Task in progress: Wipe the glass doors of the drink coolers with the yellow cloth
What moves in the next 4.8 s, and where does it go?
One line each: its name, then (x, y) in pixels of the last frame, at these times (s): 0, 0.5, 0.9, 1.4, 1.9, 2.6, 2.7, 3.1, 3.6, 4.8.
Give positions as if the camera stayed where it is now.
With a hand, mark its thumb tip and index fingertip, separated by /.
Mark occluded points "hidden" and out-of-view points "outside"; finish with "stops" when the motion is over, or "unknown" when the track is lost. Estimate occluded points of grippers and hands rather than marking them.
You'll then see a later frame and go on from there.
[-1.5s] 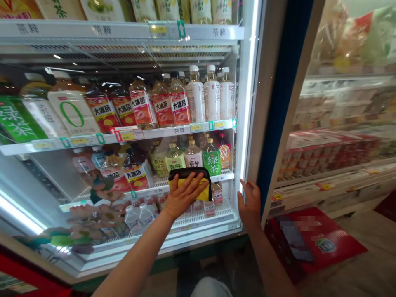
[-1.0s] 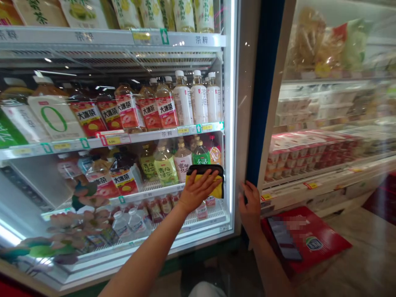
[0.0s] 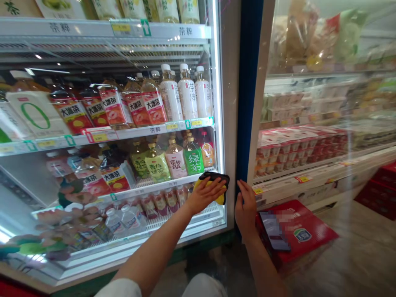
yellow cloth with black edge: (213, 186) (206, 187) (186, 193) (164, 205) (139, 215) (121, 218) (110, 219) (98, 226) (77, 222) (17, 255)
left hand: (216, 189)/(228, 187) (207, 192)/(218, 188) (190, 199)/(198, 190) (168, 210)/(176, 203) (147, 223)/(152, 211) (115, 233)/(123, 219) (104, 236)/(110, 221) (88, 247)/(87, 233) (62, 255)/(46, 242) outside
right hand: (241, 193)/(236, 180) (225, 191)/(218, 182) (204, 201)/(197, 196) (179, 214)/(172, 206) (152, 232)/(142, 222) (123, 238)/(106, 230) (113, 241)/(93, 233) (104, 243)/(77, 238) (75, 239)/(45, 236) (1, 276)/outside

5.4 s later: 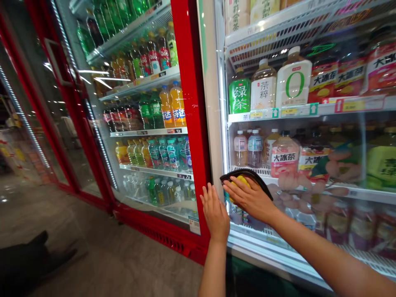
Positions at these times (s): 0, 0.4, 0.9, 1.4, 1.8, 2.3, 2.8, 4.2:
yellow cloth with black edge: (246, 186) (234, 187) (238, 198) (241, 208) (262, 217) (282, 209) (318, 206) outside
left hand: (217, 203)/(212, 186) (212, 206)/(209, 189) (210, 212)/(207, 195) (217, 211)/(215, 196) (234, 211)/(232, 194) (253, 207)/(256, 190) (282, 207)/(289, 190) (368, 228)/outside
right hand: (234, 194)/(220, 186) (223, 196)/(213, 190) (228, 208)/(216, 200) (233, 216)/(220, 209) (250, 222)/(239, 211) (275, 218)/(263, 204) (315, 219)/(298, 204) outside

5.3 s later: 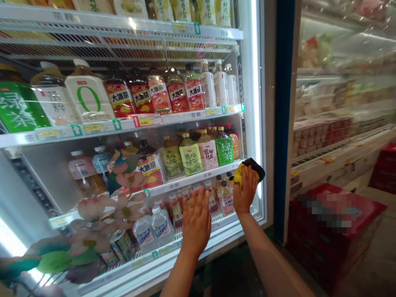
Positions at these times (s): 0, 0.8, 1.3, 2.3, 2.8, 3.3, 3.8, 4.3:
yellow cloth with black edge: (249, 173) (257, 187) (261, 182) (248, 202) (225, 209) (216, 217) (190, 229) (184, 232)
left hand: (206, 211)/(208, 194) (229, 208)/(235, 190) (234, 207)/(241, 191) (219, 226)/(227, 210) (191, 244)/(196, 227) (176, 253)/(179, 234) (157, 266)/(158, 250) (126, 292)/(129, 271)
right hand: (237, 184)/(243, 169) (245, 193)/(249, 177) (253, 183)/(259, 168) (243, 202)/(250, 190) (216, 219)/(211, 209) (206, 231)/(197, 226) (181, 244)/(170, 236) (173, 247)/(162, 237)

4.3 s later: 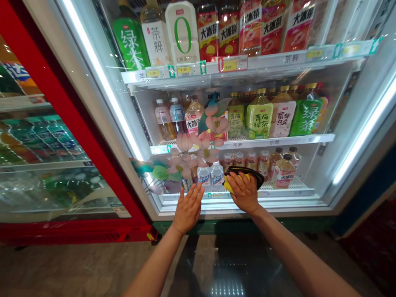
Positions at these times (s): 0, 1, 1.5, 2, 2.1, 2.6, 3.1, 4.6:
yellow cloth with black edge: (243, 179) (210, 172) (175, 182) (165, 191) (164, 200) (161, 211) (173, 219) (223, 203)
left hand: (198, 202)/(203, 189) (174, 208)/(176, 193) (161, 206)/(154, 192) (146, 213)/(140, 198) (144, 214)/(137, 199) (134, 220)/(125, 205) (134, 226)/(128, 209) (183, 210)/(188, 195)
right hand: (230, 187)/(225, 176) (198, 184)/(191, 172) (171, 191)/(156, 184) (158, 201)/(145, 196) (157, 209)/(145, 207) (155, 217)/(141, 217) (166, 227)/(153, 225) (222, 209)/(207, 209)

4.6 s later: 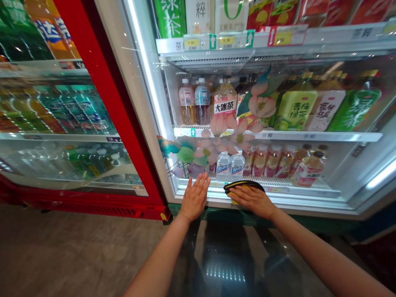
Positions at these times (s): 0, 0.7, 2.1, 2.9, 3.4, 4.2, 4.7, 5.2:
yellow cloth with black edge: (244, 191) (271, 177) (326, 188) (343, 195) (324, 195) (295, 194) (263, 190) (234, 193)
left hand: (203, 193)/(211, 178) (233, 196)/(247, 185) (288, 192)/(305, 182) (299, 198)/(315, 189) (297, 197)/(315, 188) (241, 201)/(255, 195) (216, 206)/(227, 192) (198, 209)/(208, 192)
right hand: (242, 198)/(227, 196) (266, 188)/(254, 181) (318, 194)/(315, 182) (345, 194)/(373, 188) unknown

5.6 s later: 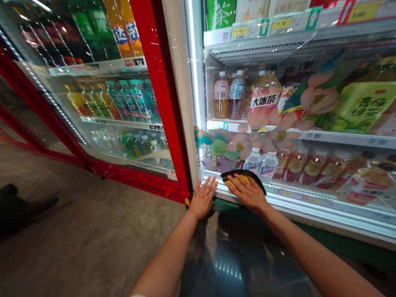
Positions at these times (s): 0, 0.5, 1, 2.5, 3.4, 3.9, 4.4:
yellow cloth with black edge: (243, 181) (227, 188) (221, 193) (208, 176) (202, 141) (208, 121) (251, 130)
left hand: (209, 198)/(218, 182) (201, 197)/(205, 181) (193, 197)/(198, 182) (182, 192)/(183, 174) (189, 187)/(189, 169) (198, 176)/(195, 160) (210, 172)/(209, 155)
right hand: (240, 193)/(227, 186) (224, 196)/(211, 190) (215, 198)/(205, 194) (202, 186)/(194, 182) (196, 155)/(184, 147) (200, 136)/(188, 126) (240, 149)/(227, 135)

